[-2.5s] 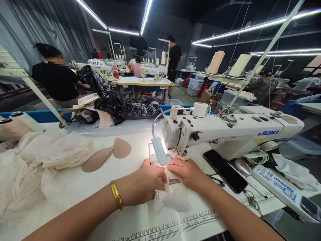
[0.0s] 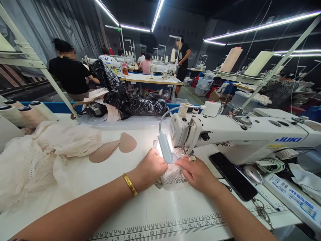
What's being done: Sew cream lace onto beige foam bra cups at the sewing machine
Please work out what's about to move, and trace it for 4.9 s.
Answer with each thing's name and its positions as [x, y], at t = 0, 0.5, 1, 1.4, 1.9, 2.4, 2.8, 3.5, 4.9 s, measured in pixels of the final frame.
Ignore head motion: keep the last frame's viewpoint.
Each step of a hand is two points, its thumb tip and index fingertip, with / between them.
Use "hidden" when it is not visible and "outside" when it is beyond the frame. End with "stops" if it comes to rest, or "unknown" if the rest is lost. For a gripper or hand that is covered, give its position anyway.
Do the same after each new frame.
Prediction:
beige foam bra cup with cream lace: [172, 174] [174, 168] [169, 167] [173, 167] [173, 170] [172, 169] [174, 169] [175, 168] hidden
left hand: [166, 164]/[165, 172] [169, 166]/[170, 173] [165, 180]/[172, 175] [159, 175]/[164, 181] [165, 166]/[164, 173] [162, 166]/[162, 173] [161, 166]/[163, 172] [161, 167]/[164, 173] [159, 221]/[154, 215]
right hand: [190, 167]/[180, 165] [191, 160]/[184, 160] [174, 180]/[170, 165] [189, 166]/[181, 170] [189, 166]/[174, 159] [189, 167]/[174, 157] [189, 159]/[182, 158] [190, 161]/[182, 159] [183, 168]/[176, 166]

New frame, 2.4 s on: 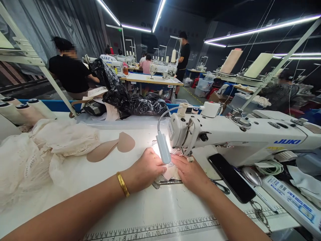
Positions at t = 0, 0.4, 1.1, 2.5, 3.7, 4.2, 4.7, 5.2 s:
cream lace piece: hidden hidden hidden hidden hidden hidden [127, 218] [124, 233]
left hand: [160, 166]/[160, 174] [159, 167]/[161, 173] [160, 167]/[162, 174] [156, 223]/[151, 216] unknown
right hand: [187, 167]/[172, 158] [188, 160]/[180, 159] [188, 161]/[180, 159] [181, 169]/[175, 167] unknown

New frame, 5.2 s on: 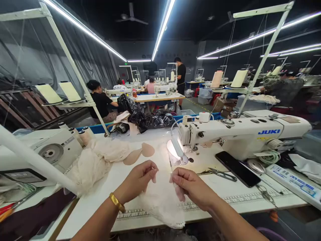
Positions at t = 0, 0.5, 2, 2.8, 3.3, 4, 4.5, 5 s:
beige foam bra cup: [147, 150] hidden [178, 167] [181, 166] [181, 163] [178, 161] [173, 153] [164, 172]
cream lace piece: [164, 197] [165, 179] [172, 160] [173, 161] [169, 152] [168, 150] [165, 147] [163, 170]
left hand: [160, 167]/[159, 173] [153, 149]/[156, 149] [173, 168]/[176, 173] [180, 164]/[179, 171] [185, 160]/[184, 164] [182, 160]/[187, 162] [177, 157]/[180, 160] [156, 180]/[163, 168]
right hand: [174, 173]/[176, 181] [178, 165]/[179, 171] unknown

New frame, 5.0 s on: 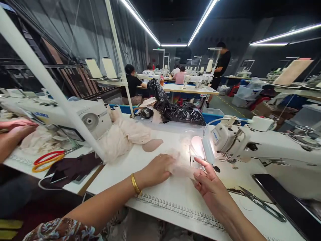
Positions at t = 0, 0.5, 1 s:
beige foam bra cup: [182, 166] [184, 186] [194, 192]
cream lace piece: [182, 165] [184, 183] [193, 190]
left hand: [173, 172]/[182, 163] [183, 175]/[188, 177] [195, 171]/[198, 174]
right hand: [199, 170]/[199, 158] [198, 198]/[194, 185] [211, 192]/[209, 181]

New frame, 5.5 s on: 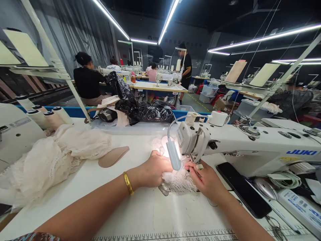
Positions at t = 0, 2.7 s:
right hand: [197, 167]/[189, 168] [188, 173]/[182, 169]

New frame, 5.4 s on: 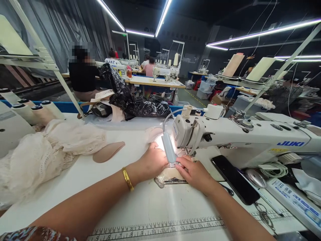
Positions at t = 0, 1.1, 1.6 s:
cream lace piece: [160, 151] [165, 159] [165, 163]

